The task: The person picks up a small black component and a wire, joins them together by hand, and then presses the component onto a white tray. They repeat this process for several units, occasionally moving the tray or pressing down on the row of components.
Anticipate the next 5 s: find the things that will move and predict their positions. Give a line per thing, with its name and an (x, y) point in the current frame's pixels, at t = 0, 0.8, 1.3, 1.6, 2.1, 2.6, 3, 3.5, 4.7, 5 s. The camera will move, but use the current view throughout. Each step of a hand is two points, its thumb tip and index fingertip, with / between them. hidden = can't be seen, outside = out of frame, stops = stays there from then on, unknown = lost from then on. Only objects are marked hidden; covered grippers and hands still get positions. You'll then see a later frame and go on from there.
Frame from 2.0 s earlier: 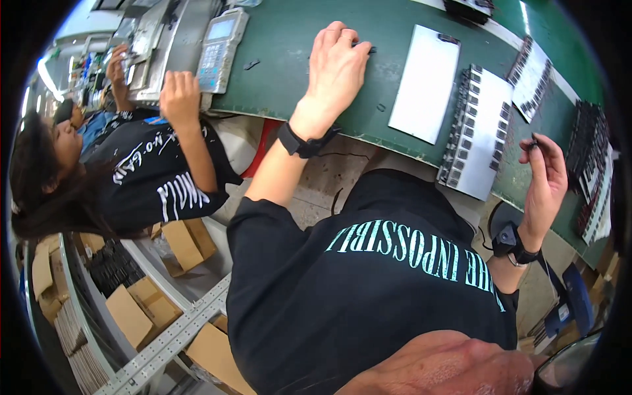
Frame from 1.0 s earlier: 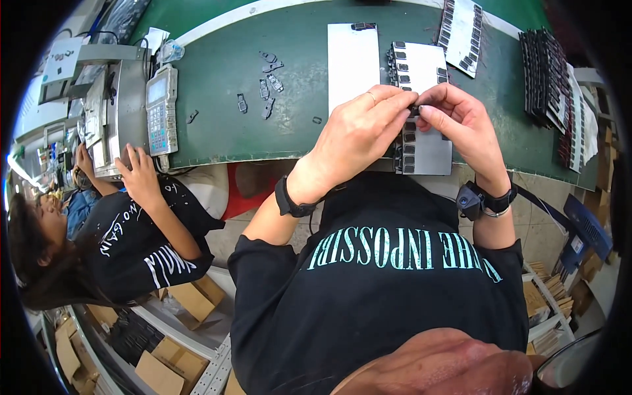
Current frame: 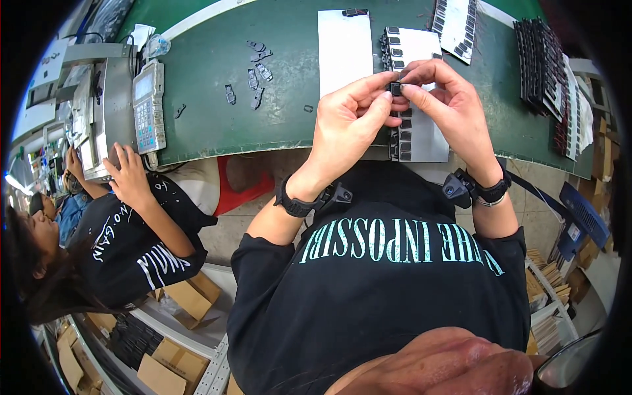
black plastic housing: (394, 89) (391, 97) (359, 28) stops
black plastic housing: (257, 46) (257, 46) (257, 46) (257, 46) (265, 52) (326, 52) (401, 93) (400, 93) (402, 105) (409, 111)
small black wired component: (397, 89) (394, 97) (365, 28) stops
small black wired component: (439, 58) (439, 58) (439, 58) (444, 64) (480, 67) (460, 98) (417, 106) (411, 94) (405, 106) (411, 111)
left hand: (388, 95)/(396, 72) (383, 98)/(393, 94) (344, 23)/(341, 22) (345, 22)/(341, 19) (258, 46)/(268, 35) (308, 59)/(310, 51) (392, 113)/(406, 98) (394, 106)/(392, 79) (401, 115)/(395, 96) (404, 122)/(402, 101)
right hand: (408, 91)/(405, 80) (402, 106)/(395, 83) (447, 63)/(444, 53) (444, 66)/(445, 55) (483, 66)/(475, 54) (464, 93)/(451, 82) (422, 104)/(409, 99) (425, 94)/(418, 85) (410, 105)/(407, 94) (415, 110)/(410, 96)

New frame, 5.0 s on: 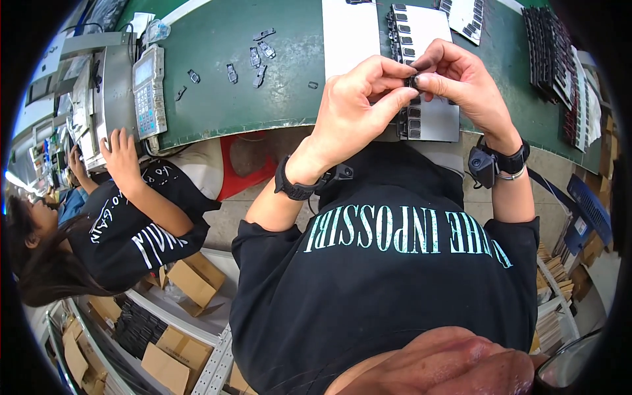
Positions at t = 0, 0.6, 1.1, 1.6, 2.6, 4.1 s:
black plastic housing: (412, 81) (404, 74) (392, 68) (353, 11) (343, 4) (343, 4)
black plastic housing: (264, 35) (264, 35) (264, 35) (264, 35) (330, 31) (415, 86)
small black wired component: (414, 81) (407, 74) (396, 70) (359, 11) (350, 1) (350, 1)
small black wired component: (445, 46) (445, 46) (445, 46) (445, 46) (445, 71) (418, 86)
left hand: (407, 94)/(404, 73) (398, 83)/(397, 69) (379, 65)/(376, 60) (349, 9)/(339, 9) (336, 40)/(328, 32) (409, 97)/(408, 80)
right hand: (418, 81)/(412, 68) (414, 81)/(401, 56) (421, 85)/(413, 51) (451, 50)/(449, 41) (452, 72)/(441, 60) (423, 89)/(420, 76)

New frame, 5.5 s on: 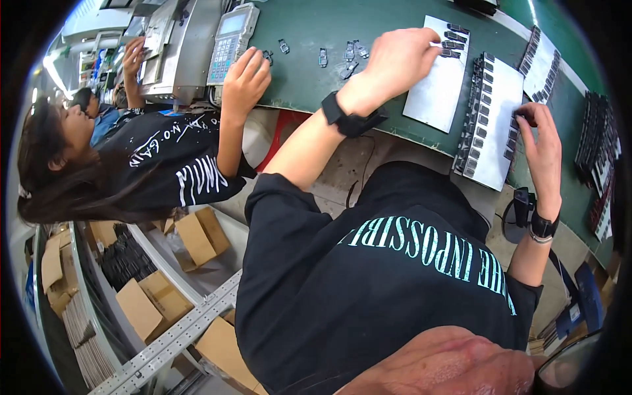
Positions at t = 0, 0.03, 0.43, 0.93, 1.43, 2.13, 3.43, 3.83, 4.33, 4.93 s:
black plastic housing: (361, 50) (362, 50) (371, 49) (371, 54) (468, 100) (465, 99) (437, 63) (425, 44) stops
black plastic housing: (349, 70) (349, 70) (349, 70) (349, 70) (349, 70) (349, 70) (349, 70) (349, 70) (343, 63) (466, 114)
small black wired component: (515, 116) (515, 116) (531, 112) (505, 106) (476, 99) (468, 100) (441, 65) (431, 46) stops
small black wired component: (513, 125) (513, 125) (513, 125) (513, 125) (513, 125) (513, 125) (513, 125) (513, 125) (515, 104) (478, 109)
left hand: (430, 48)/(423, 44) (422, 47)/(415, 42) (373, 61)/(368, 58) (366, 56)/(364, 50) (457, 100)/(467, 88) (458, 104)/(463, 88) (433, 61)/(430, 55) (427, 51)/(422, 51) (345, 65)/(338, 63) (453, 116)/(457, 105)
right hand: (522, 121)/(522, 109) (522, 121)/(522, 109) (536, 119)/(533, 106) (511, 113)/(504, 100) (483, 105)/(476, 96) (477, 106)/(477, 97) (511, 118)/(509, 99) (509, 119)/(508, 107) (522, 115)/(523, 106) (478, 124)/(473, 112)

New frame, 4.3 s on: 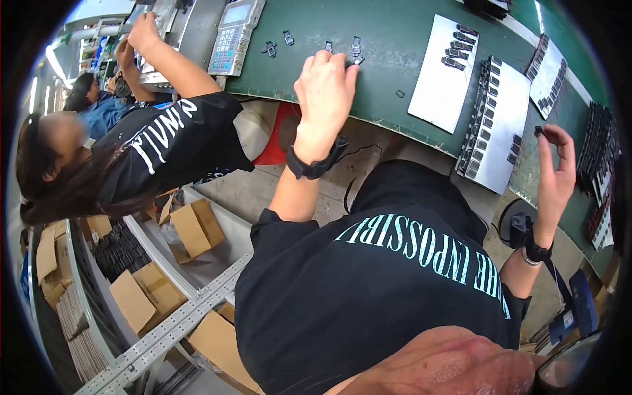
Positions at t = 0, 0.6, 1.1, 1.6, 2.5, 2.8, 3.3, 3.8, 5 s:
black plastic housing: (355, 62) (485, 134) (484, 113) (482, 99) (470, 112) (433, 58) (439, 59) stops
black plastic housing: (357, 45) (357, 45) (357, 45) (357, 45) (357, 45) (357, 45) (357, 45) (360, 34) (500, 146)
small black wired component: (539, 131) (499, 137) (490, 122) (487, 99) (473, 112) (437, 61) (446, 61) stops
small black wired component: (516, 139) (516, 139) (516, 139) (516, 139) (516, 139) (516, 139) (516, 139) (519, 122) (503, 149)
left hand: (358, 64)/(350, 61) (472, 135)/(478, 122) (477, 118)/(483, 100) (478, 104)/(480, 87) (462, 103)/(466, 96) (430, 57)/(426, 48) (407, 44)/(398, 42) (363, 44)/(354, 35) (495, 150)/(504, 134)
right hand: (540, 140)/(542, 130) (498, 148)/(495, 134) (497, 131)/(493, 118) (498, 110)/(497, 100) (482, 118)/(480, 91) (528, 124)/(527, 105) (520, 128)/(521, 119) (524, 128)/(522, 113) (509, 154)/(510, 142)

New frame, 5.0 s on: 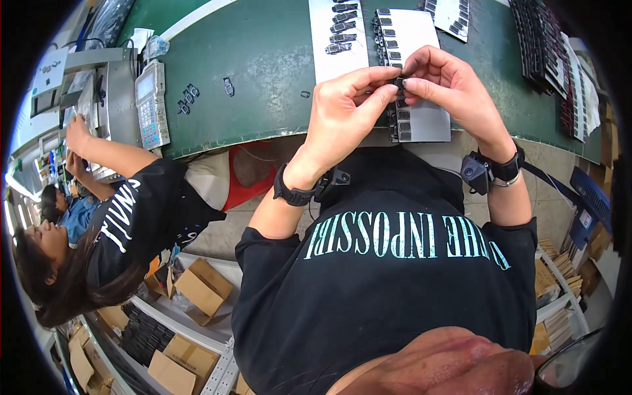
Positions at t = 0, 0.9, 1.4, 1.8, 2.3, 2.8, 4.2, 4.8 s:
black plastic housing: (397, 84) (313, 50) stops
black plastic housing: (229, 87) (229, 87) (229, 87) (218, 81) (290, 39) (370, 49) (318, 64) (307, 61)
small black wired component: (400, 84) (318, 50) stops
small black wired component: (420, 69) (420, 69) (420, 69) (426, 72) (428, 34) (376, 48) (324, 65) (322, 61)
small black wired component: (422, 80) (422, 80) (422, 80) (422, 80) (422, 80) (422, 80) (422, 80) (437, 85)
left hand: (390, 90)/(393, 70) (304, 52)/(300, 49) (285, 49)/(280, 49) (216, 84)/(209, 87) (285, 48)/(281, 42) (367, 59)/(367, 38) (313, 66)/(308, 63) (232, 74)/(228, 73)
right hand: (407, 85)/(403, 74) (435, 66)/(424, 47) (430, 70)/(426, 57) (426, 69)/(423, 57) (431, 34)/(419, 24) (387, 46)/(379, 36) (438, 77)/(429, 63) (442, 84)/(439, 70)

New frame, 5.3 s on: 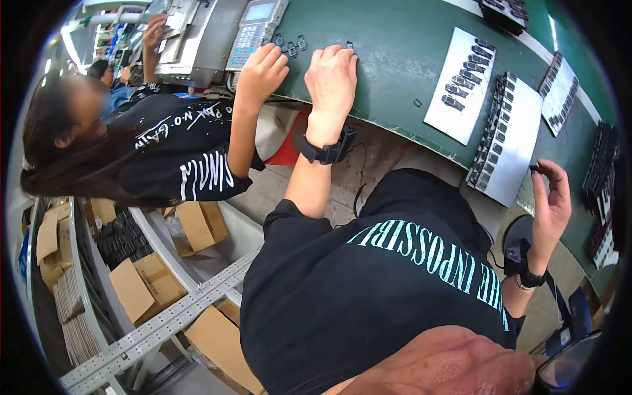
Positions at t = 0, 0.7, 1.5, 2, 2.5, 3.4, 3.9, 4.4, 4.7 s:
black plastic housing: (350, 47) (495, 122) (494, 130) (496, 141) (480, 142) (449, 114) (452, 116) hidden hidden
small black wired component: (535, 167) (503, 128) (498, 132) (500, 143) (484, 143) (482, 140) (478, 132) (476, 99) (474, 81)
left hand: (351, 57)/(346, 50) (484, 126)/(510, 95) (485, 136)/(490, 119) (488, 146)/(493, 131) (474, 144)/(483, 136) (435, 118)/(439, 104) (440, 112)/(445, 106) (416, 70)/(425, 64) (421, 85)/(425, 78)
right hand: (536, 177)/(539, 167) (510, 136)/(507, 125) (503, 141)/(505, 133) (504, 146)/(504, 134) (487, 150)/(487, 130) (491, 150)/(488, 139) (487, 138)/(485, 131) (479, 65)/(477, 62) (481, 83)/(477, 79)

